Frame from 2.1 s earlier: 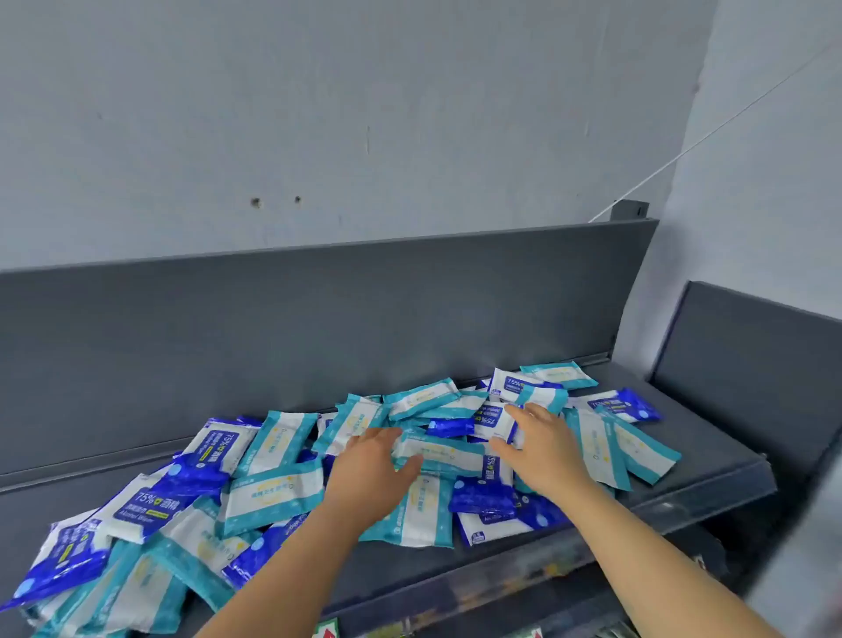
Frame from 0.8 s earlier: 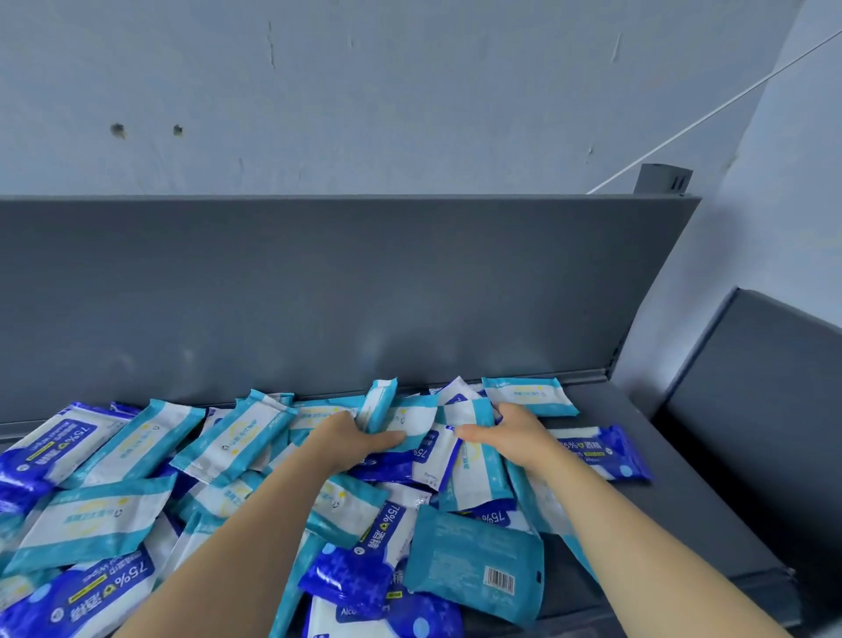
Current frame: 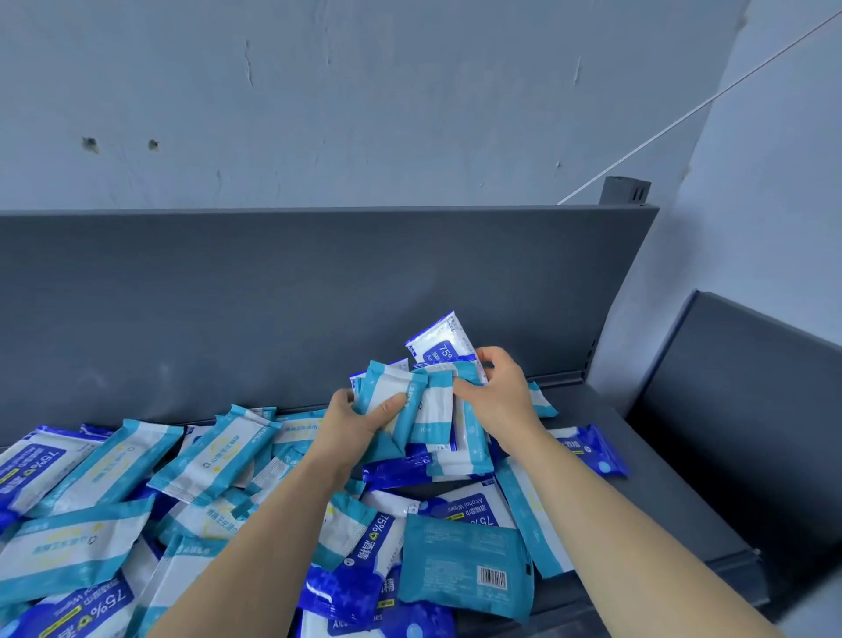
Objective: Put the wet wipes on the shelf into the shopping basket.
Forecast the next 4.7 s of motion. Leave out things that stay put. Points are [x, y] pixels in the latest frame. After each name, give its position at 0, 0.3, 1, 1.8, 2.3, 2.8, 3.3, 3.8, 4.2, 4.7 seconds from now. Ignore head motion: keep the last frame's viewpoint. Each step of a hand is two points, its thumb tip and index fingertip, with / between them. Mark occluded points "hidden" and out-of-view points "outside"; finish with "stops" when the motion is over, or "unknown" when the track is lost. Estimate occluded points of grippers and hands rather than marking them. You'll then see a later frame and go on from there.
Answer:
bunch of teal and blue wet wipe packs: [424, 408] [422, 405] outside hidden hidden hidden hidden hidden hidden hidden
bunch of teal and blue wet wipe packs: [493, 542] [493, 542] [493, 542] [493, 542] [493, 542] [493, 542] [493, 542] [493, 542] [493, 542] [511, 510]
left hand: [404, 391]/[368, 396] [401, 371]/[386, 370] outside unknown
right hand: [450, 379]/[465, 362] [459, 367]/[479, 353] outside unknown

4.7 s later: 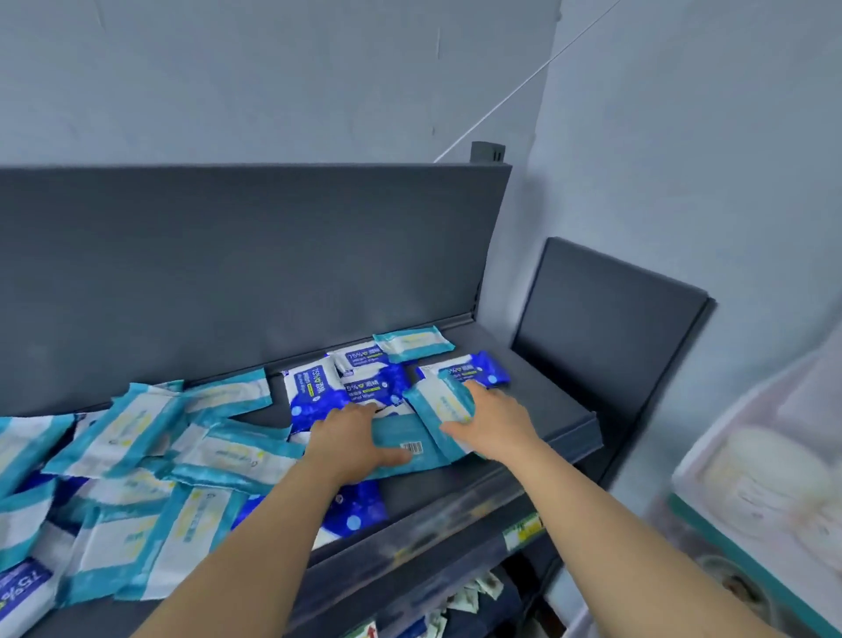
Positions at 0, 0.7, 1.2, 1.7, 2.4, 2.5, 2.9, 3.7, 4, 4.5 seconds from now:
bunch of teal and blue wet wipe packs: [424, 421] [409, 382] [429, 392] [479, 405] hidden hidden hidden hidden hidden hidden
left hand: [414, 454]/[380, 408] [391, 388]/[353, 369] [417, 381]/[374, 384] [460, 387]/[425, 382] unknown
right hand: [439, 425]/[462, 392] [442, 373]/[455, 357] [450, 376]/[459, 384] [502, 386]/[522, 387] unknown

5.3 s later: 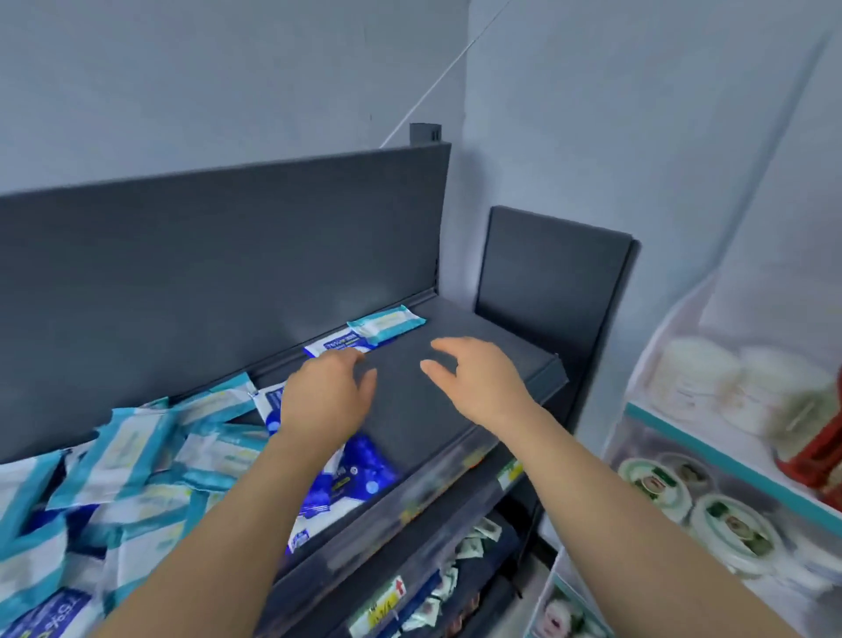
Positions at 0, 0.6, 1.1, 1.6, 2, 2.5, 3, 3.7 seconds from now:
bunch of blue and teal wet wipe packs: [366, 334] [369, 332] [378, 348] [296, 400] [273, 429] [267, 419] [289, 457] [324, 396]
left hand: [371, 366]/[361, 358] [342, 345]/[328, 347] [356, 351]/[338, 351] [238, 404]/[230, 419] [248, 439]/[194, 441] [221, 426]/[184, 418] [254, 456]/[220, 450] [298, 390]/[267, 381]
right hand: [424, 359]/[432, 336] [385, 328]/[379, 322] [380, 344]/[393, 333] [313, 366]/[318, 375] [290, 411]/[306, 395] [300, 398]/[315, 391] [311, 424]/[313, 416] [341, 371]/[350, 358]

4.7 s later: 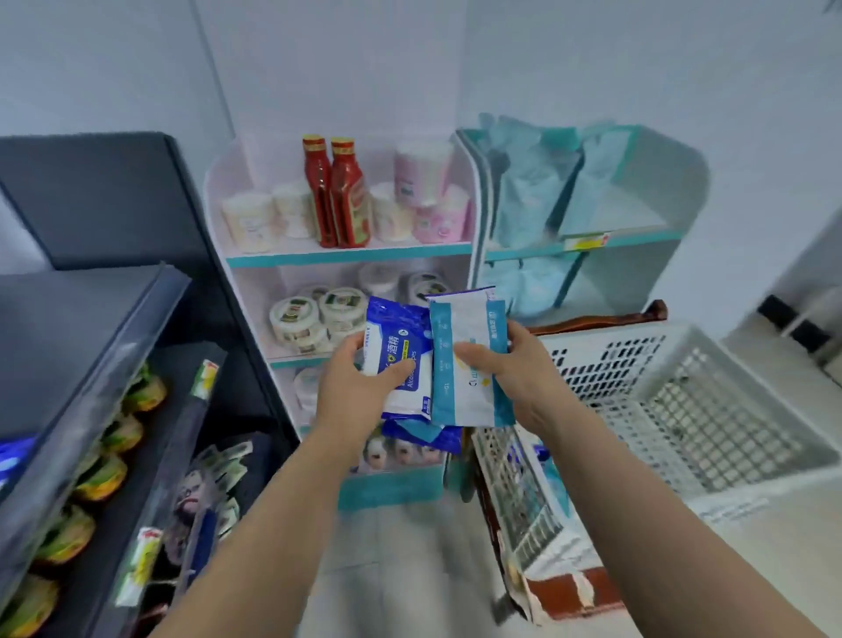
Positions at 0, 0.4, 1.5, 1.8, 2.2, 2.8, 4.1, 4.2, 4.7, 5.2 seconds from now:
bunch of blue and teal wet wipe packs: [434, 368] [574, 400] [501, 454] [501, 454] hidden hidden hidden hidden hidden hidden
left hand: [412, 360]/[384, 336] [586, 374]/[564, 363] [537, 393]/[529, 398] [495, 386]/[483, 400] [186, 493]/[169, 508] outside outside outside outside outside
right hand: [454, 348]/[466, 332] [618, 370]/[626, 365] [559, 393]/[551, 384] [516, 363]/[497, 347] [232, 418]/[203, 398] outside outside outside outside outside

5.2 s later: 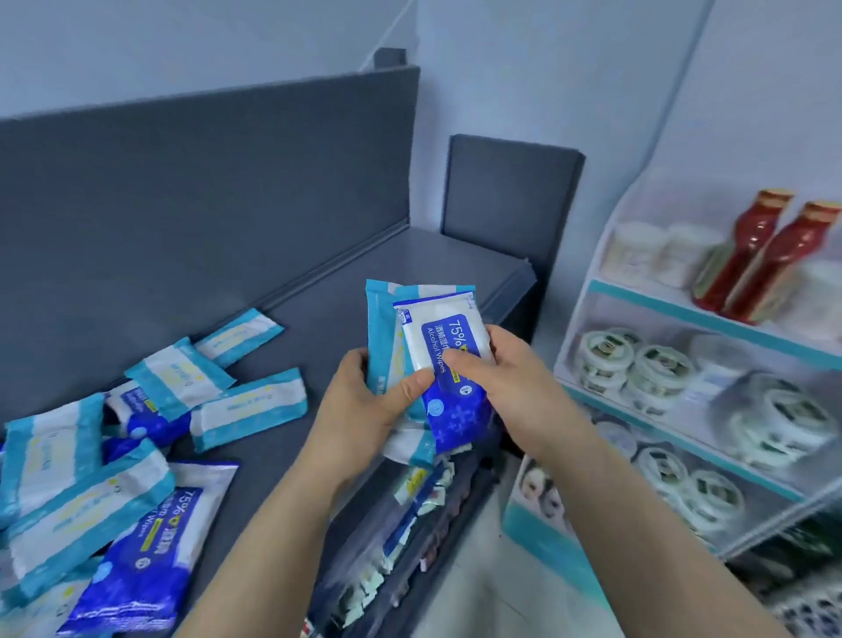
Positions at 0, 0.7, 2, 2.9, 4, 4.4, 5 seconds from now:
bunch of teal wipe packs with a blue pack: [428, 371] outside outside hidden hidden hidden hidden
bunch of teal and white wet wipe packs: [210, 384] [210, 384] [210, 384] [210, 384] [158, 398] [201, 361] [206, 353]
left hand: [431, 374]/[398, 357] outside outside [208, 454]/[167, 433] [94, 422]/[18, 459] [157, 371]/[134, 395] [169, 347]/[150, 367]
right hand: [443, 354]/[448, 341] outside outside [284, 405]/[272, 381] [190, 373]/[187, 355] [229, 334]/[243, 325] [217, 339]/[228, 342]

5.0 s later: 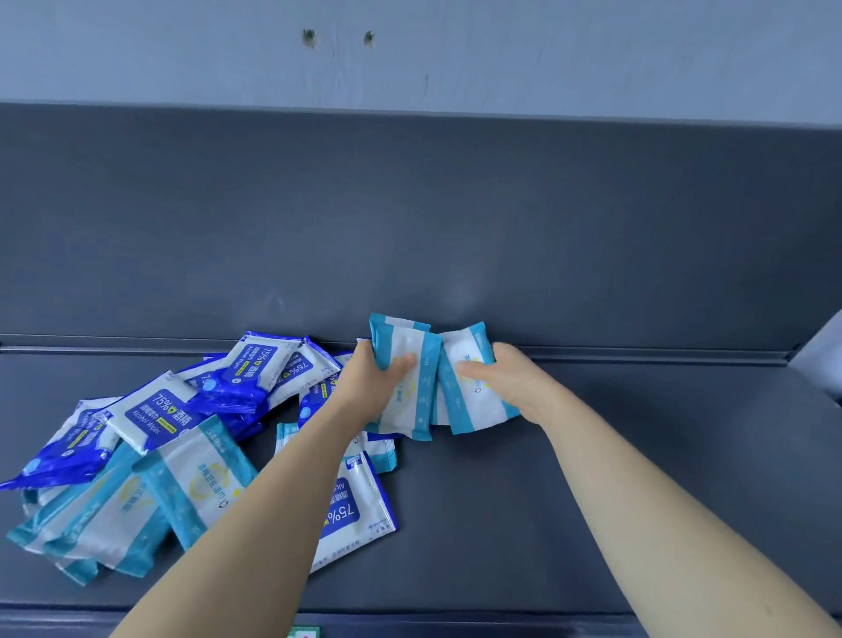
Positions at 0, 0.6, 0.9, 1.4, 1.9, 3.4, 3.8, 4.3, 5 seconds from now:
bunch of teal and white wet wipe packs: [434, 379] [488, 370] outside hidden hidden hidden hidden hidden hidden
teal and white wet wipe pack: [200, 476] [200, 476] [200, 476] [200, 476] [200, 476] [200, 476] [200, 476] [215, 489] [213, 399]
blue and white alcohol wipe pack: [349, 510] [349, 510] [349, 510] [349, 510] [349, 510] [349, 510] [349, 510] [302, 520] [347, 455]
left hand: [415, 349]/[395, 353] [489, 321]/[466, 296] outside/[699, 589] unknown
right hand: [454, 367]/[464, 372] [538, 355]/[577, 342] outside unknown

